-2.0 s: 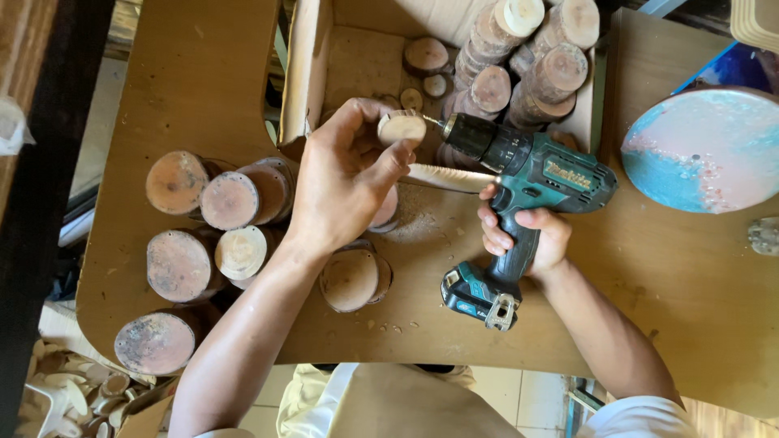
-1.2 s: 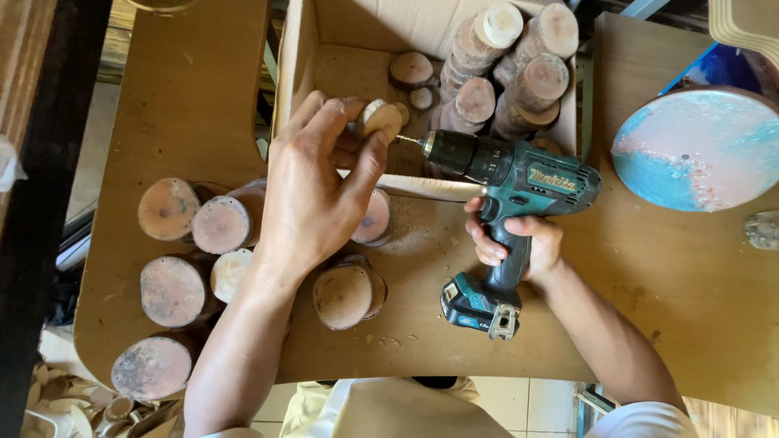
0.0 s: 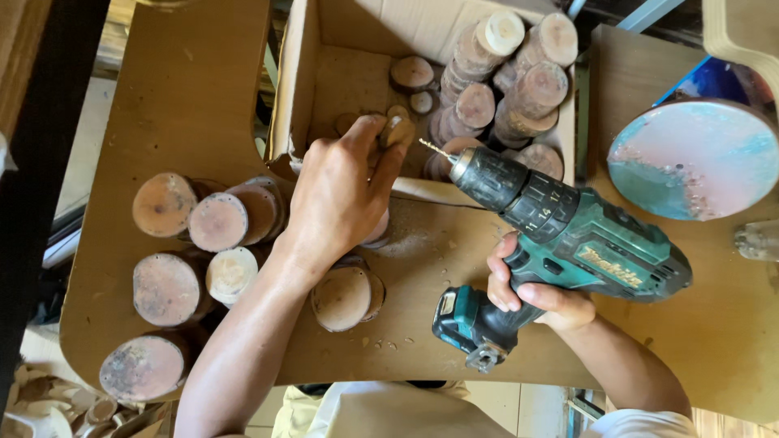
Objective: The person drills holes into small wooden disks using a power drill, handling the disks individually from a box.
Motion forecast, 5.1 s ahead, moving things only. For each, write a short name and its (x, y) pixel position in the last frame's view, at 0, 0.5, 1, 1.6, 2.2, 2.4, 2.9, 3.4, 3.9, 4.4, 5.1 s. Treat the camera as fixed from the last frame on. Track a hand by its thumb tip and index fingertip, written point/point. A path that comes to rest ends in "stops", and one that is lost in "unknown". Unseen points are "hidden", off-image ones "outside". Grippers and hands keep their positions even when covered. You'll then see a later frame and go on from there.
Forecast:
teal Makita cordless drill: (570, 249) (564, 234) (560, 223) (558, 221) (557, 224) (554, 223) (551, 220) (549, 220) (547, 221) stops
small pale wooden disk: (397, 131) (410, 139) (405, 140) (403, 141) (403, 143) (401, 144) (402, 146) (400, 148) (400, 149) stops
left hand: (396, 146)/(381, 148) (411, 162)/(398, 136) (406, 160)/(392, 141) (403, 162)/(390, 145) (407, 163)/(388, 156) (402, 161)/(388, 156) (401, 164)/(391, 155) (399, 166)/(390, 157) (398, 164)/(391, 157) (394, 170)/(383, 159) (393, 168)/(384, 162)
right hand: (529, 291)/(504, 253) (522, 282)/(498, 239) (527, 276)/(497, 238) (526, 275)/(497, 237) (525, 279)/(497, 242) (523, 275)/(495, 240) (521, 268)/(499, 243) (520, 271)/(499, 248) (516, 273)/(496, 250) stops

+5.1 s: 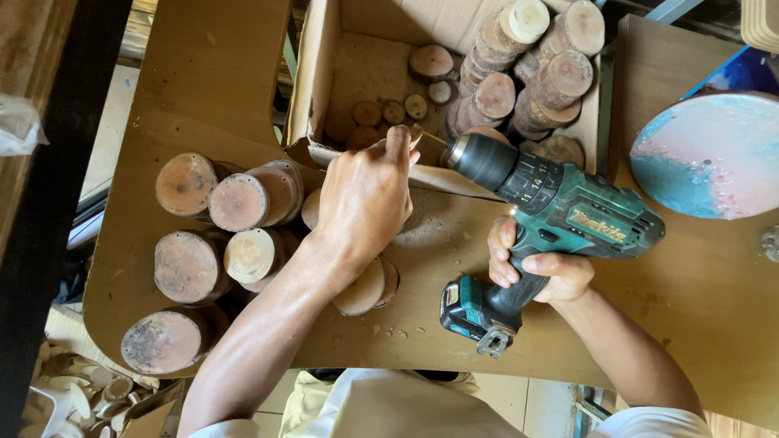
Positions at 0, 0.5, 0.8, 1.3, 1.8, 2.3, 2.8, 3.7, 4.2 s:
teal Makita cordless drill: (560, 217) (559, 217) (558, 217) (556, 216) (555, 217) (557, 222) (561, 226) (554, 193) (552, 188)
small pale wooden disk: (414, 141) (415, 143) (416, 142) (416, 143) (416, 143) (435, 150) (433, 145) (432, 119) (432, 120)
left hand: (410, 156)/(401, 149) (410, 158)/(402, 150) (410, 158)/(403, 150) (411, 159)/(404, 152) (412, 159)/(405, 153) (432, 166)/(421, 161) (425, 157)/(417, 159) (421, 132)/(424, 122) (421, 136)/(415, 120)
right hand: (528, 270)/(507, 245) (526, 270)/(506, 245) (526, 269)/(504, 244) (524, 269)/(504, 245) (524, 270)/(504, 245) (521, 272)/(500, 245) (520, 278)/(502, 248) (531, 231)/(504, 209) (532, 227)/(502, 205)

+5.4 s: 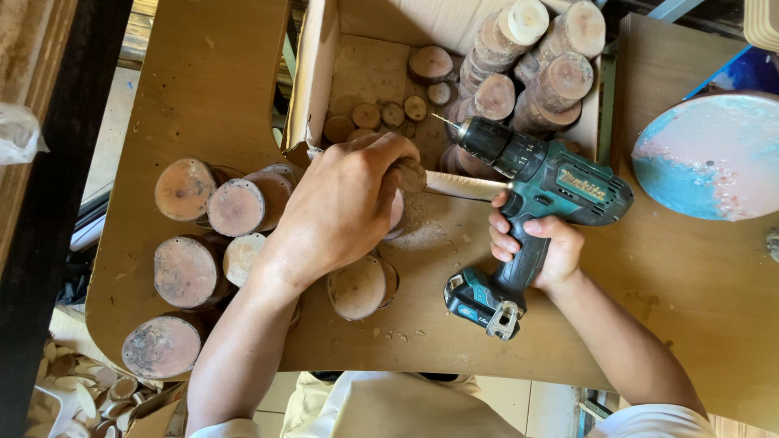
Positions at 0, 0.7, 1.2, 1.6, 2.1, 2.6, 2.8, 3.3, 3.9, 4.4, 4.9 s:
small pale wooden disk: (409, 176) (404, 181) (396, 192) (389, 200) (382, 203) (376, 201) stops
left hand: (389, 175)/(410, 163) (385, 192)/(393, 173) (386, 185)/(387, 177) (370, 196)/(369, 187) (386, 210)/(370, 186) (373, 186)/(367, 193) (388, 82)/(375, 101) (393, 93)/(396, 85) (418, 90)/(445, 84) (445, 84)/(420, 97) (419, 67)/(417, 68)
right hand: (532, 227)/(502, 205) (532, 227)/(502, 205) (532, 233)/(497, 201) (532, 233)/(498, 201) (533, 233)/(497, 201) (531, 232)/(495, 199) (530, 231)/(494, 201) (534, 242)/(498, 209) stops

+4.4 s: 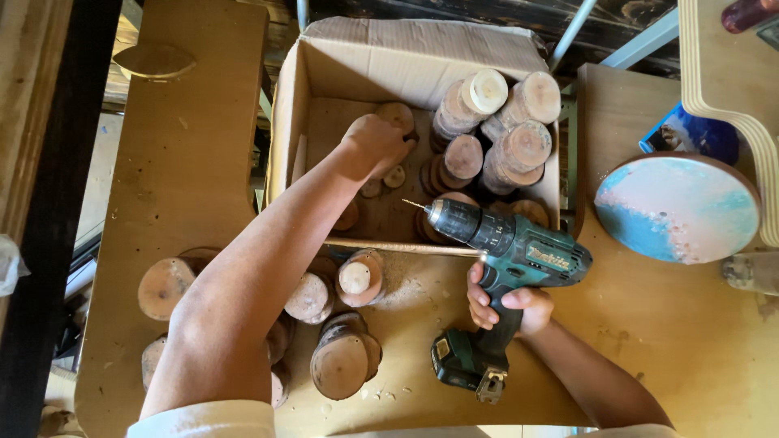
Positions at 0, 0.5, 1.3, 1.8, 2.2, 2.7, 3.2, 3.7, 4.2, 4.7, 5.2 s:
teal Makita cordless drill: (520, 255) (519, 255) (520, 263) (520, 265) (520, 264) (519, 264) (560, 316) (553, 320) (554, 320) (557, 325) (556, 318)
small pale wooden disk with rough bark: hidden hidden (436, 229) (398, 239) (397, 251) (386, 241) (391, 247) stops
left hand: (416, 147)/(393, 155) (389, 132)/(388, 132) (439, 238)/(432, 216) (403, 246)/(414, 248) (377, 250)/(419, 246) (369, 247)/(400, 233) (378, 256)/(407, 232) (388, 254)/(411, 231) (391, 256)/(413, 225) (390, 267)/(408, 230) (394, 264)/(406, 229)
right hand: (510, 306)/(472, 275) (507, 306)/(470, 274) (509, 304)/(476, 282) (507, 300)/(474, 277) (506, 300)/(475, 279) (501, 301)/(475, 280) (522, 353)/(501, 319) (517, 358)/(495, 326) (520, 360)/(495, 327) (522, 365)/(496, 332) (531, 363)/(499, 331)

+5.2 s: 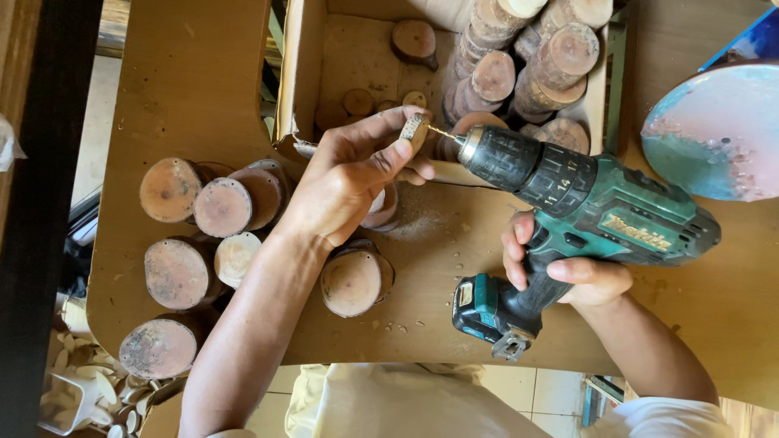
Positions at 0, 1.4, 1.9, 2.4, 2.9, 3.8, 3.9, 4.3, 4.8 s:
teal Makita cordless drill: (594, 220) (587, 206) (586, 209) (582, 209) (581, 210) (579, 217) stops
small pale wooden disk with rough bark: (414, 134) (408, 140) (411, 140) (411, 142) (412, 142) (431, 151) (431, 152) (427, 150) (419, 142)
left hand: (411, 148)/(426, 118) (411, 161)/(421, 128) (413, 159)/(423, 138) (411, 164)/(422, 142) (414, 166)/(424, 143) (435, 173)/(441, 153) (435, 171)/(440, 149) (429, 171)/(435, 146) (421, 160)/(428, 141)

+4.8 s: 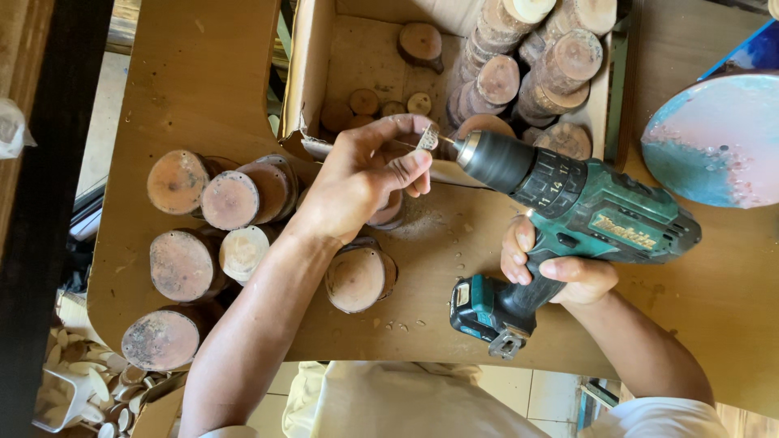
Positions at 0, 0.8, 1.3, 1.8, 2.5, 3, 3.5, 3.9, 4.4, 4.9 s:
teal Makita cordless drill: (584, 220) (568, 178) stops
small pale wooden disk with rough bark: (427, 140) (410, 116) (420, 111) (419, 115) (414, 114) (375, 146) (368, 197) stops
left hand: (429, 158)/(435, 140) (389, 115)/(423, 112) (400, 112)/(408, 111) (394, 120)/(397, 119) (421, 146)/(400, 132) (403, 162)/(362, 102) (388, 199)/(350, 168) (382, 214)/(363, 174) (396, 210)/(350, 157) (401, 73)/(383, 39)
right hand: (551, 269)/(527, 246) (545, 219)/(517, 196) (545, 218)/(515, 196) (545, 218)/(516, 196) (545, 218)/(515, 196) (545, 217)/(515, 194) (545, 218)/(513, 196) (543, 225)/(510, 191) stops

